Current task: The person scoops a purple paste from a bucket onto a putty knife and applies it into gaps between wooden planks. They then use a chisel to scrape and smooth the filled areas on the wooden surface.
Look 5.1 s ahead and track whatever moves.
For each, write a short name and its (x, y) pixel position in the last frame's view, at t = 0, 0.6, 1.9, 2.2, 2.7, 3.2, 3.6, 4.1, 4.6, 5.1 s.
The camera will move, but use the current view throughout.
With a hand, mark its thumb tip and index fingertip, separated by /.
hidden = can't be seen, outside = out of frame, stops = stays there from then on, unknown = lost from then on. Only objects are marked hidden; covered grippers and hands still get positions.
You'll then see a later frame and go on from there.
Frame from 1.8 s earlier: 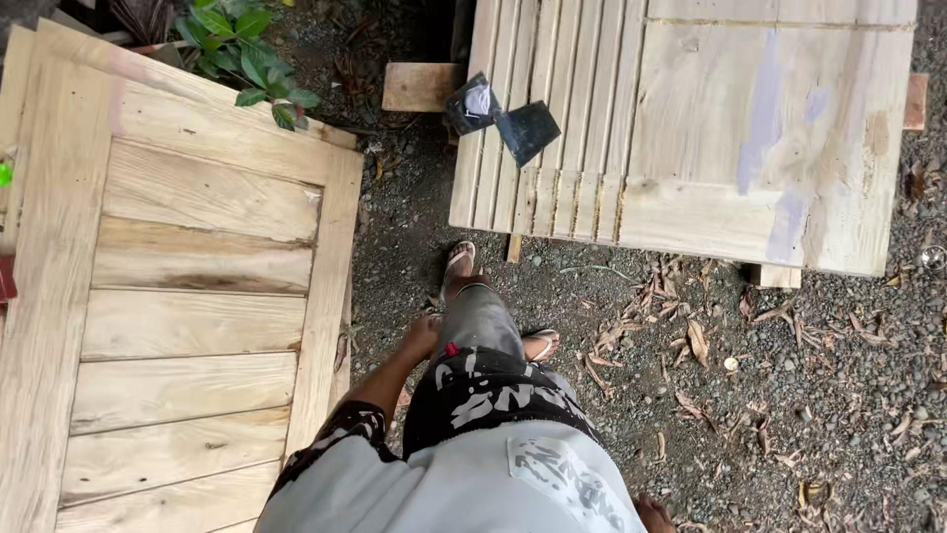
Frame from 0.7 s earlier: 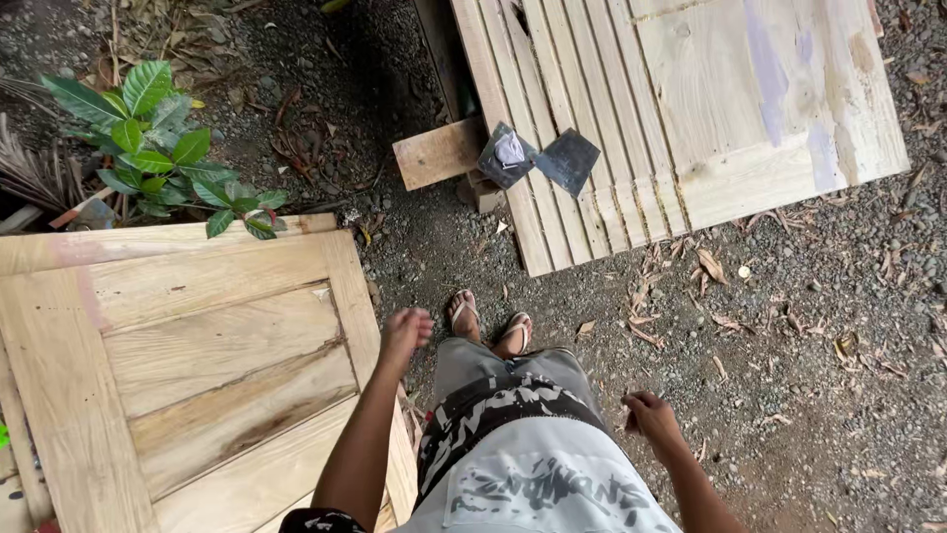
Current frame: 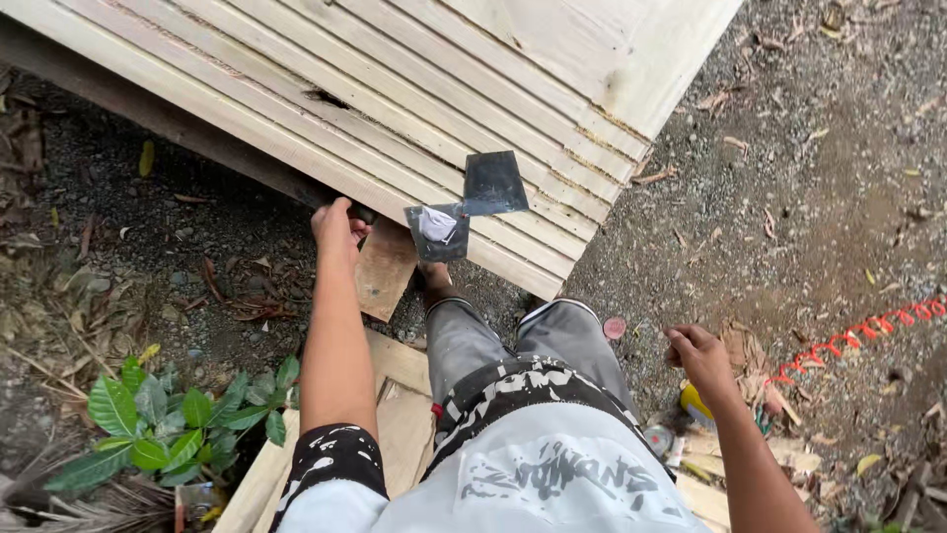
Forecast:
chisel with dark green handle: (360, 216) (484, 197) (523, 99) (531, 98) (540, 88) (528, 91) (521, 88) (558, 44) (674, 120) (589, 18)
left hand: (345, 209)/(345, 213) (497, 240)/(495, 238) (401, 48)/(401, 40) (404, 50)/(406, 45) (410, 54)/(411, 52) (411, 54)/(412, 51) (410, 54)/(411, 50) (408, 57)/(410, 53) (584, 125)/(570, 117) (481, 64)/(475, 57)
right hand: (675, 337)/(669, 337) (620, 223)/(602, 215) (511, 66)/(520, 66) (513, 68)/(523, 73) (511, 60)/(520, 68) (508, 57)/(508, 67) (504, 50)/(504, 63) (542, 3)/(534, 19) (630, 118)/(628, 117) (535, 56)/(550, 46)

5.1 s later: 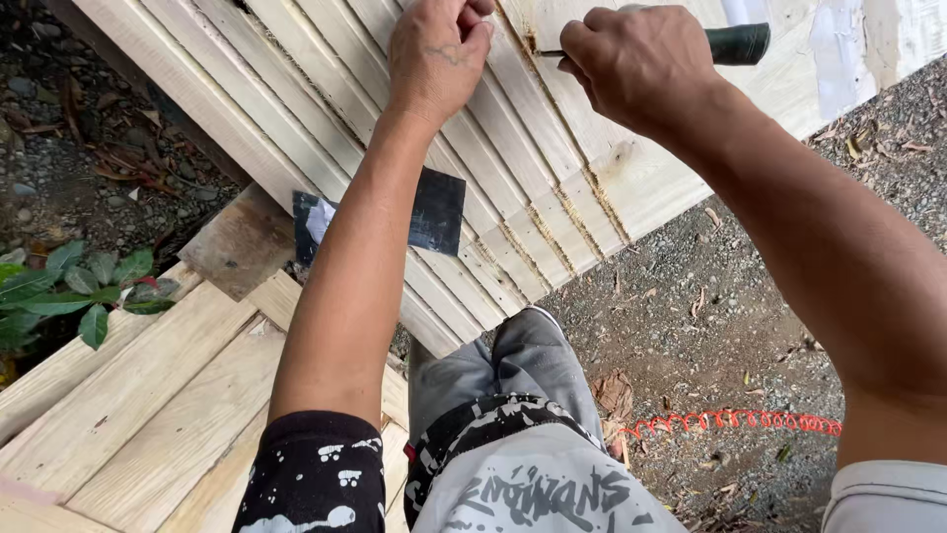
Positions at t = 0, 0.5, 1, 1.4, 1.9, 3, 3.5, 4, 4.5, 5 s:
chisel with dark green handle: (654, 49) (644, 40) (639, 16) (632, 13) hidden (810, 427) (788, 419) (775, 432) (783, 388) (809, 365)
left hand: (483, 23)/(477, 7) (474, 14)/(472, 4) (470, 16)/outside (469, 22)/(472, 8) (467, 4)/outside (674, 36)/outside (655, 44)/outside (725, 213)/(728, 131) (657, 277)/(661, 265) (609, 185)/(600, 130)
right hand: (559, 58)/(585, 55) (552, 51)/(580, 51) (577, 44)/(584, 55) (571, 43)/(581, 52) unknown

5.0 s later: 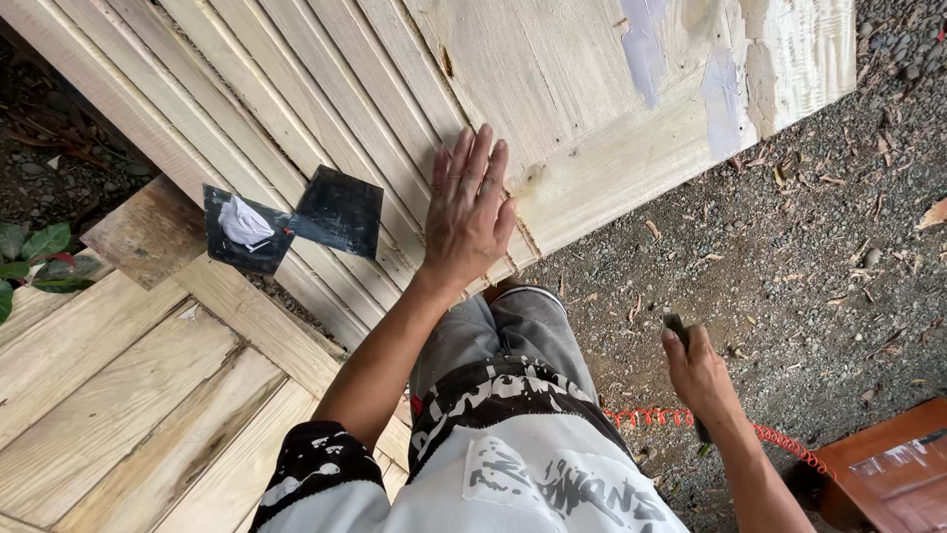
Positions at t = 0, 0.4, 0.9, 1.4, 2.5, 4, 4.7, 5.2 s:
chisel with dark green handle: (690, 379) (638, 232) (601, 225) (584, 232) (583, 232) (574, 239) (572, 244) (662, 401)
left hand: (517, 207)/(507, 157) (554, 345)/(551, 334) (493, 246)/(487, 249) (490, 244)/(482, 250) (495, 238)/(490, 242) (489, 216)/(493, 206) (477, 220)/(487, 200) (524, 181)/(499, 131)
right hand: (666, 337)/(677, 349) (590, 213)/(608, 220) (559, 191)/(575, 198) (548, 195)/(563, 206) (537, 198)/(559, 205) (537, 194)/(547, 218) (571, 187)/(554, 207) (646, 358)/(643, 376)

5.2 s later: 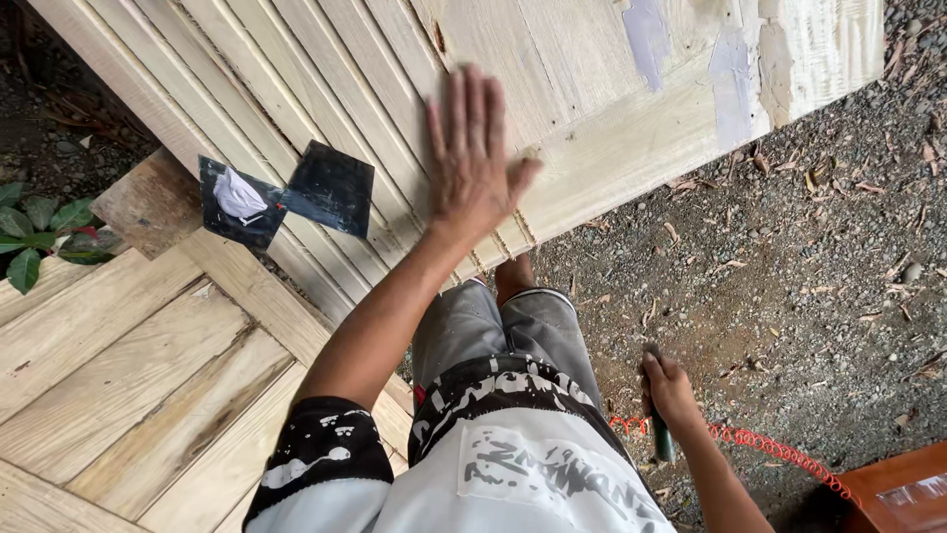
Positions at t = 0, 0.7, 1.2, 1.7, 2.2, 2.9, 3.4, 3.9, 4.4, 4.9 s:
chisel with dark green handle: (658, 404) (671, 393) (660, 396) (679, 420) (823, 321) hidden hidden outside outside hidden
left hand: (518, 163)/(491, 108) (548, 287)/(530, 259) (494, 209)/(492, 183) (544, 279)/(542, 267) (712, 289)/(696, 271) outside outside outside unknown
right hand: (645, 359)/(640, 377) (665, 356)/(656, 372) (652, 349)/(644, 365) (663, 357)/(666, 390) (819, 287)/(822, 330) outside outside outside outside unknown

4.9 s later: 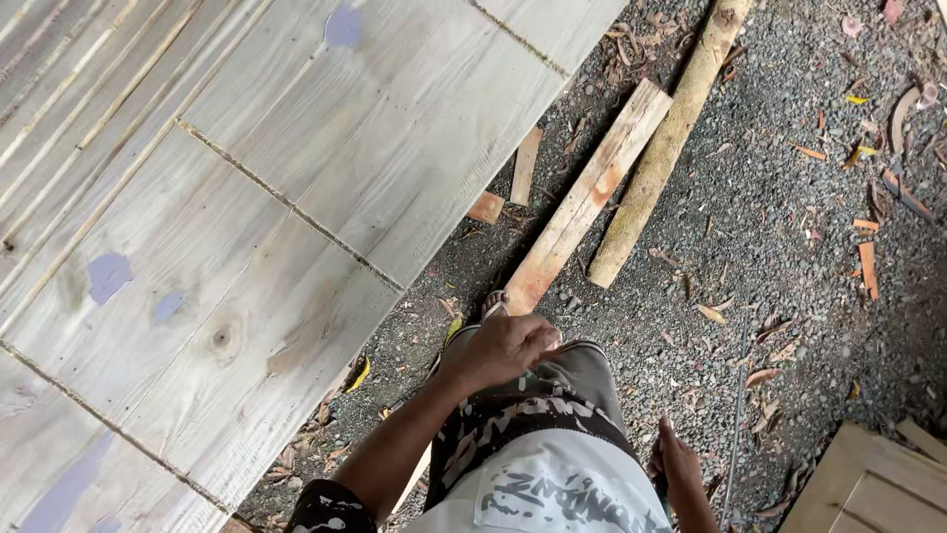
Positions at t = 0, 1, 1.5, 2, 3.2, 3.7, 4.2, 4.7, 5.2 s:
chisel with dark green handle: (661, 468) (873, 184) (860, 76) outside outside outside outside outside outside
left hand: (552, 332)/(545, 337) outside outside outside outside outside outside outside unknown
right hand: (662, 414)/(658, 446) (833, 150)/(847, 172) (854, 39)/(840, 61) outside outside outside outside outside outside

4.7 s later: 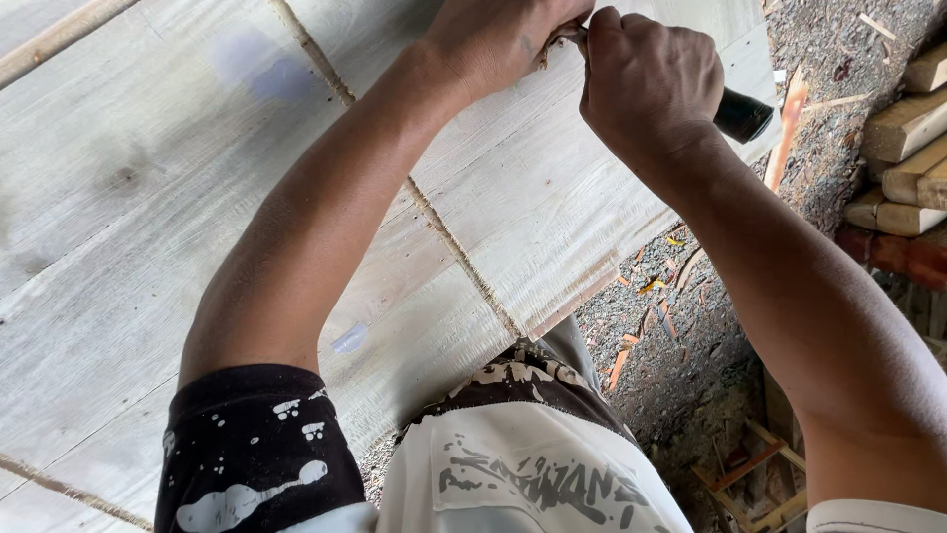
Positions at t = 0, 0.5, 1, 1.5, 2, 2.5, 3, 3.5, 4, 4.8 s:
chisel with dark green handle: (669, 77) (675, 77) (671, 67) (662, 86) (905, 135) (794, 147) (679, 63) (688, 63) (685, 62) (666, 11)
right hand: (591, 40)/(616, 53) (599, 44)/(609, 55) (601, 35)/(613, 33) (588, 55)/(616, 69) (846, 95)/(844, 113) (743, 111)/(761, 130) (610, 33)/(635, 38) (609, 26)/(630, 30) (601, 35)/(607, 34) outside

